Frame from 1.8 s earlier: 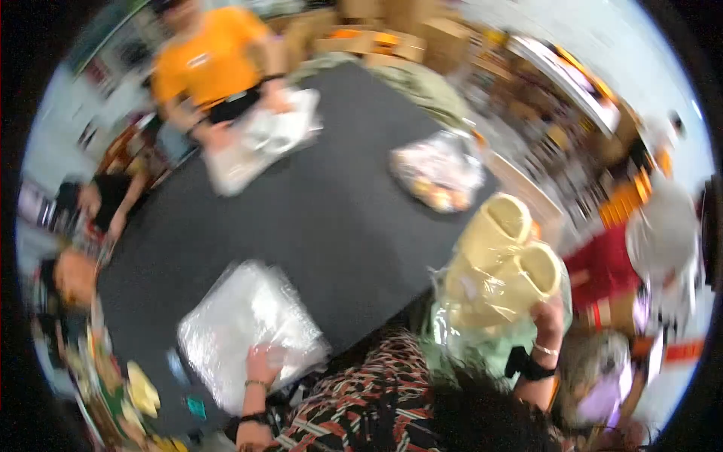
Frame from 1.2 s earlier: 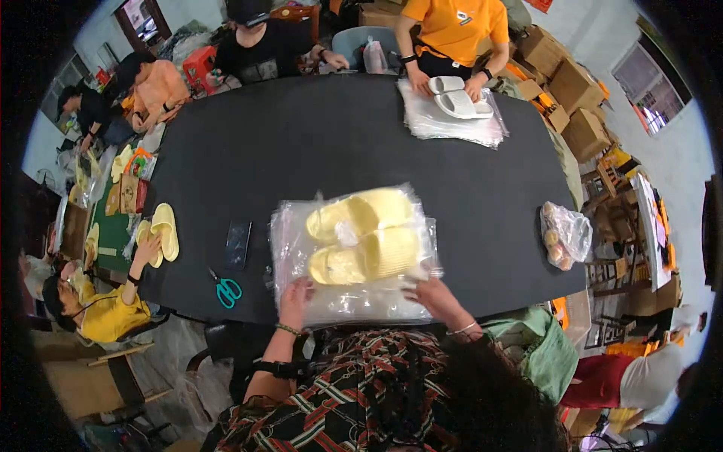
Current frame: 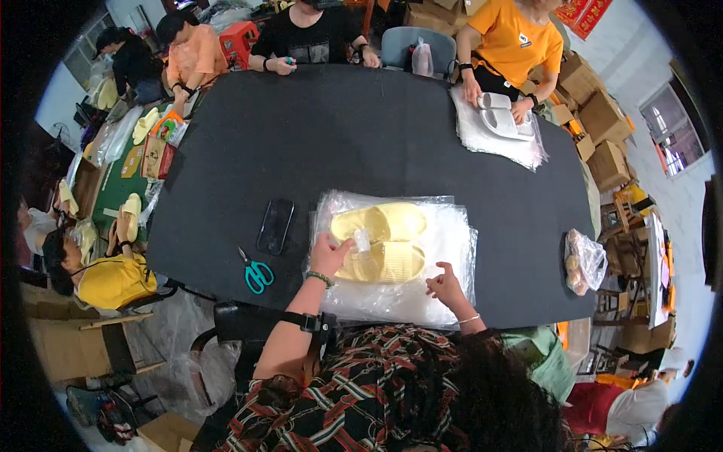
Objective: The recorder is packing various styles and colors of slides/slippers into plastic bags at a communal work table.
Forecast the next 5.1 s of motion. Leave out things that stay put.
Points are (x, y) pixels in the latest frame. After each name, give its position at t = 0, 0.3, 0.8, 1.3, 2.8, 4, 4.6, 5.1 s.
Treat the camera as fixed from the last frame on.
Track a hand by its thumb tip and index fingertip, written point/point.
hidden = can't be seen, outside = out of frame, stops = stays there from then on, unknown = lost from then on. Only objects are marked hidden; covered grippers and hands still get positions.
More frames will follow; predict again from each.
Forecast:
pair of pale yellow slides: (378, 242) (383, 242) (392, 257) stops
clear plastic bag with white label: (375, 242) (377, 243) (383, 261) (392, 263) (391, 257) (394, 254) (395, 251) (403, 249)
left hand: (350, 243)/(334, 239) (326, 225)/(328, 226) (305, 223)/(313, 237) (318, 269)/(316, 271) (304, 223)/(298, 221) (315, 266)/(329, 282) (321, 274)/(331, 270) (329, 270)/(335, 271)
right hand: (428, 281)/(437, 267) (436, 281)/(443, 263) (444, 293)/(448, 277) (442, 295)/(442, 276) (442, 229)/(452, 213) (441, 297)/(441, 237) stops

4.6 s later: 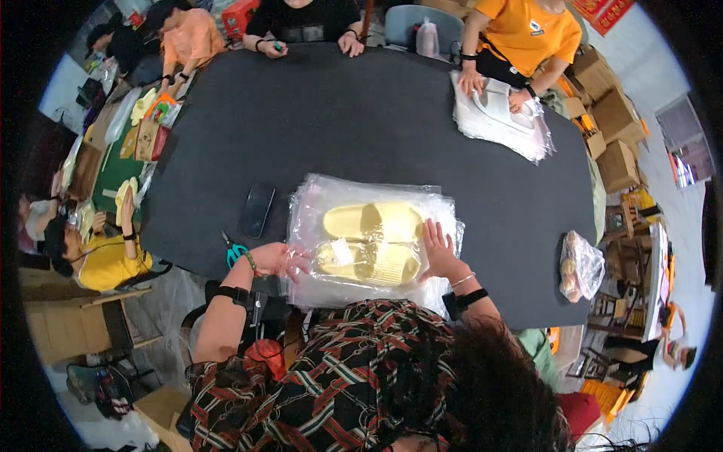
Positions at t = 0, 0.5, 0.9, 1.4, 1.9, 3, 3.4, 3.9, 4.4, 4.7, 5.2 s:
pair of pale yellow slides: (372, 242) (371, 246) (358, 241) (373, 238) (373, 236) (234, 213) (368, 247) (324, 234) (314, 240) (335, 249) (339, 248)
left hand: (296, 261)/(308, 256) (307, 256)/(314, 256) (318, 266)/(333, 258) (355, 254)/(363, 244) (372, 246)/(380, 230) (216, 248)/(207, 230) (374, 253)/(375, 249) (318, 240)/(319, 234) (304, 247)/(303, 243) (335, 260)/(328, 250) (340, 254)/(335, 251)
right hand: (423, 284)/(428, 224) (419, 286)/(423, 225) (417, 286)/(423, 228) (415, 285)/(420, 229) (415, 284)/(420, 228) (415, 283)/(418, 225) (418, 282)/(420, 226) (417, 282)/(422, 225) (420, 285)/(421, 226) (421, 280)/(419, 225) (402, 299)/(407, 251)

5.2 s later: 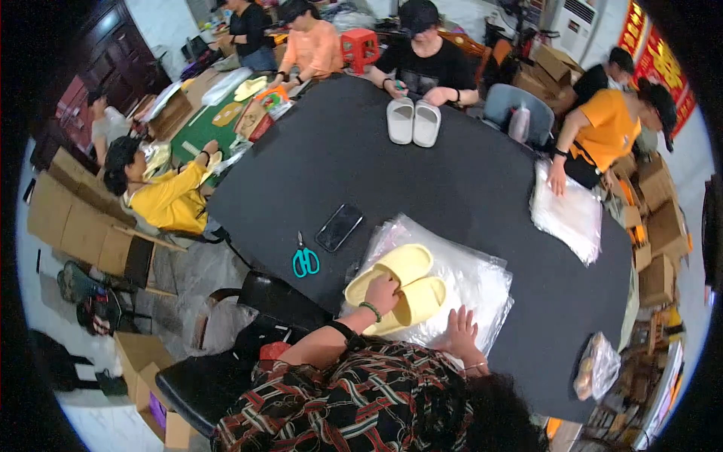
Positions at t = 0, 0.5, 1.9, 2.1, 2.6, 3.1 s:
pair of pale yellow slides: (396, 288) (291, 200) (274, 179) stops
left hand: (399, 292)/(396, 289) (283, 202)/(281, 195) (393, 323)/(408, 294) (391, 321)/(405, 292) (398, 328)/(414, 307) (399, 328)/(416, 306)

